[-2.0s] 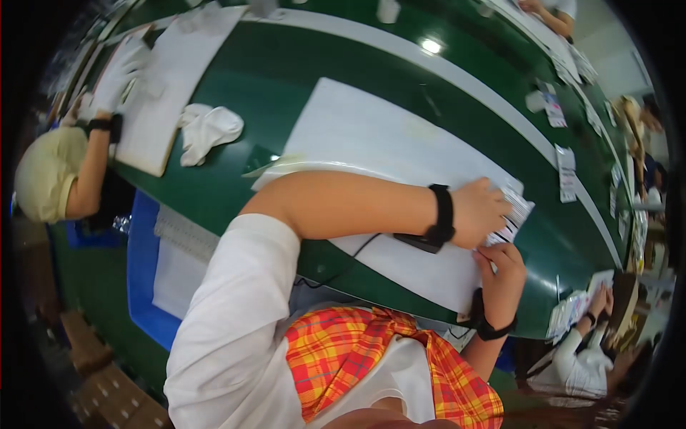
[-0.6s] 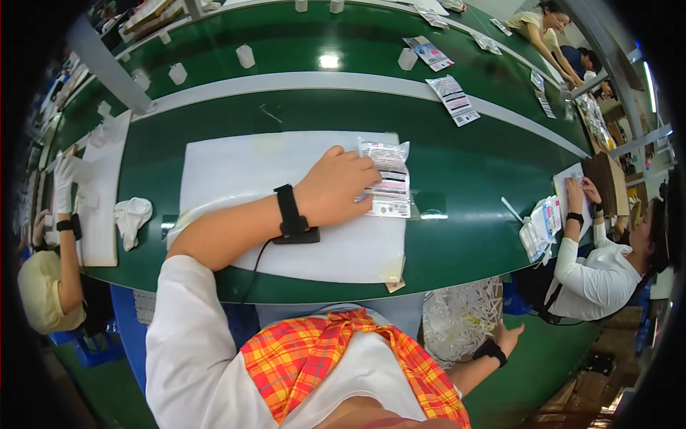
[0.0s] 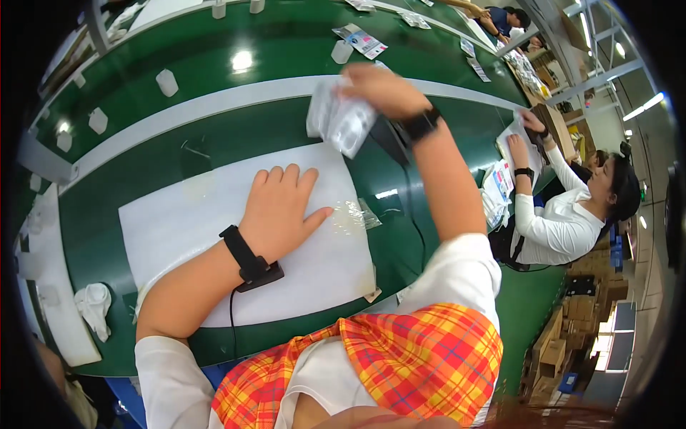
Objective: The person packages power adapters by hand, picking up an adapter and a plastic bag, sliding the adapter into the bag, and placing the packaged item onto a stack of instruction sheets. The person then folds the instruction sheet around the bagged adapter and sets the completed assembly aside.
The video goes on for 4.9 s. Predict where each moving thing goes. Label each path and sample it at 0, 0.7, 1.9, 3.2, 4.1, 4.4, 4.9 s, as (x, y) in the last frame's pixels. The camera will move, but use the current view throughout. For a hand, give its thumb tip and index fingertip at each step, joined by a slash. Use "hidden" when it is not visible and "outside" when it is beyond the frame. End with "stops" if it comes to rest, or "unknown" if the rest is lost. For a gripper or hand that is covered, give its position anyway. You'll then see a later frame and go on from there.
printed plastic bag with adapter: (343, 120) (403, 39) stops
stack of printed bags: hidden (489, 180) (392, 161) (345, 192) (349, 193) (344, 191) (353, 206)
white power adapter: (166, 83) (166, 83) (166, 83) (166, 83) (166, 83) (166, 83) (249, 60)
printed plastic bag: hidden hidden hidden hidden (343, 195) (339, 191) (326, 210)
left hand: (319, 214)/(310, 185) (305, 206)/(297, 183) (300, 182)/(298, 165) (317, 188)/(329, 171) (336, 245)/(350, 204) (341, 250)/(349, 209) (326, 238)/(338, 229)
right hand: (338, 106)/(348, 104) (488, 193)/(500, 172) (425, 173)/(431, 169) (348, 220)/(332, 215) (394, 252)/(385, 249) (399, 160)/(394, 155) (258, 50)/(258, 43)

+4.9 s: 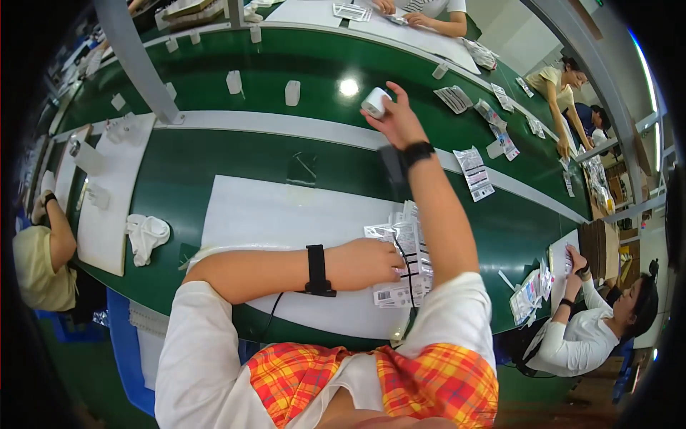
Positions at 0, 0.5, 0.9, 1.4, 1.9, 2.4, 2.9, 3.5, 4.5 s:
white power adapter: (375, 103) (446, 258) (418, 278) (416, 256) (432, 255) (439, 240) hidden hidden hidden
printed plastic bag: (392, 257) (376, 218) (371, 207) (392, 211) (419, 192) (424, 193) (397, 237) (394, 244) (399, 235)
left hand: (383, 280)/(395, 276) (394, 252)/(403, 239) (390, 250)/(404, 225) (394, 234)/(405, 211) (422, 209)/(421, 210) (420, 191)/(422, 192) (397, 256)/(410, 252) (391, 255)/(409, 251) (400, 259)/(408, 246)
right hand: (386, 99)/(387, 91) (419, 256)/(440, 224) (400, 264)/(417, 240) (420, 233)/(421, 225) (440, 228)/(431, 239) (457, 209)/(446, 212) (412, 273)/(408, 266) (405, 269)/(405, 265) (451, 279)/(461, 252)

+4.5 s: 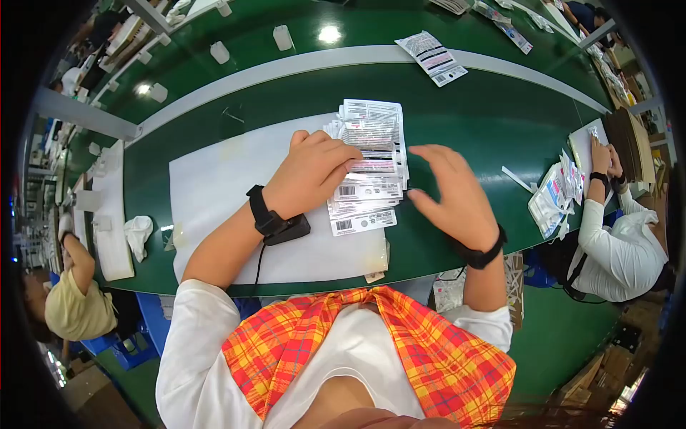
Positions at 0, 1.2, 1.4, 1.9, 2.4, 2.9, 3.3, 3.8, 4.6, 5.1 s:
printed plastic bag: (367, 156) (466, 20) stops
white power adapter: (283, 38) (283, 38) (283, 38) (283, 38) (283, 38) (324, 70) (365, 165) (353, 140) hidden hidden
printed plastic bag: hidden (365, 149) (365, 151) (357, 161) (359, 150) (355, 155) (345, 141) (341, 128) (347, 100) (384, 121)
left hand: (349, 179)/(355, 162) (336, 141)/(338, 118) (339, 139)/(346, 116) (358, 174)/(367, 141) (371, 173)/(375, 151) (362, 174)/(374, 146) (359, 171)/(370, 140) (341, 151)/(352, 123) (333, 118)/(334, 102) (345, 132)/(352, 127)
right hand: (422, 189)/(424, 151) (381, 148)/(382, 129) (374, 158)/(378, 150) (380, 229)/(364, 213) (258, 46)/(277, 16) (337, 91)/(340, 56) (368, 192)/(380, 155) (363, 149)/(366, 133) (378, 114)/(372, 119) (399, 138)/(391, 134)

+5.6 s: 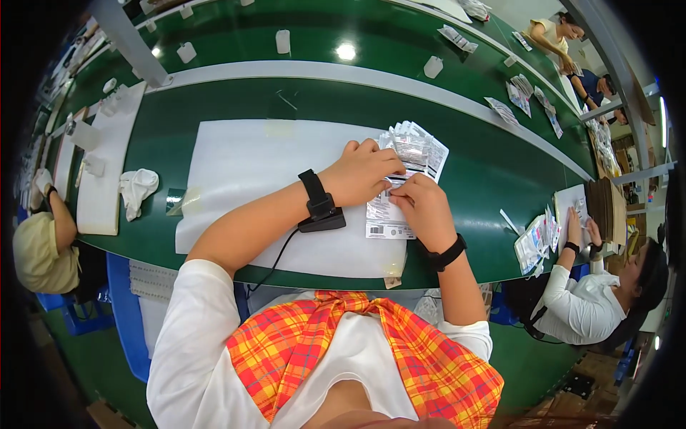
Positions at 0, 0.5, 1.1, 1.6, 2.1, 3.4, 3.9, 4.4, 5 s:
printed plastic bag: (399, 174) (402, 172) (397, 169) (400, 167) (438, 70) (433, 48) stops
white power adapter: (283, 42) (283, 42) (283, 42) (283, 42) (283, 42) (283, 42) (368, 46) (416, 154) hidden
printed plastic bag: hidden hidden hidden hidden hidden (404, 181) (388, 179) (384, 164) (383, 161)
left hand: (383, 185)/(399, 174) (382, 184)/(398, 173) (372, 185)/(388, 170) (380, 190)/(384, 173) (385, 159)/(393, 141) (396, 204)/(400, 161) (386, 194)/(396, 174) (379, 177)/(386, 163) (386, 174)/(396, 152)
right hand: (398, 199)/(395, 190) (395, 201)/(395, 194) (489, 249)/(487, 248) (461, 203)/(467, 186) (453, 97)/(452, 96) (420, 148)/(417, 137) (379, 44)/(386, 40) (410, 173)/(433, 148) (391, 195)/(403, 168)

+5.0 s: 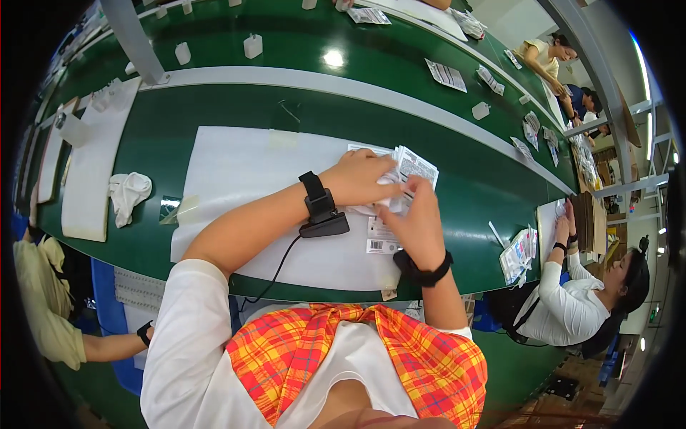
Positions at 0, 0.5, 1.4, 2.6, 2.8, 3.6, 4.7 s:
printed plastic bag: (381, 177) (409, 176) (459, 173) (408, 191) (409, 199) (407, 170) (461, 79)
left hand: (383, 189)/(393, 168) (392, 178)/(405, 144) (395, 154)/(404, 144) (384, 205)/(403, 194) (373, 204)/(395, 192) (374, 183)/(377, 177) (384, 193)/(388, 176)
right hand: (388, 211)/(402, 185) (418, 179)/(422, 172) (460, 186)/(453, 180) (397, 219)/(398, 216) (459, 252)/(459, 250) (417, 193)/(422, 162) (383, 226)/(377, 201)

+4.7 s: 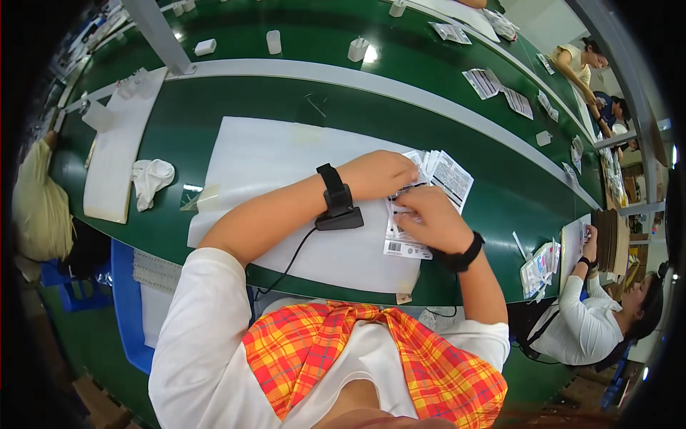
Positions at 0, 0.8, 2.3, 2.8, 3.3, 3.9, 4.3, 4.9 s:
white power adapter: (357, 49) (385, 52) (423, 183) hidden hidden hidden hidden hidden
printed plastic bag: (411, 191) (402, 187) (444, 167) (454, 169) (422, 192) stops
left hand: (408, 194)/(413, 177) (408, 212)/(425, 190) (430, 163)/(425, 163) (422, 178)/(421, 176) (397, 202)/(421, 194) stops
right hand: (404, 228)/(400, 202) (372, 49)/(386, 36) (451, 175)/(443, 168) (456, 191)/(454, 182) (405, 221)/(405, 213) (403, 221)/(404, 213) (404, 220)/(405, 210) (409, 216)/(410, 213)

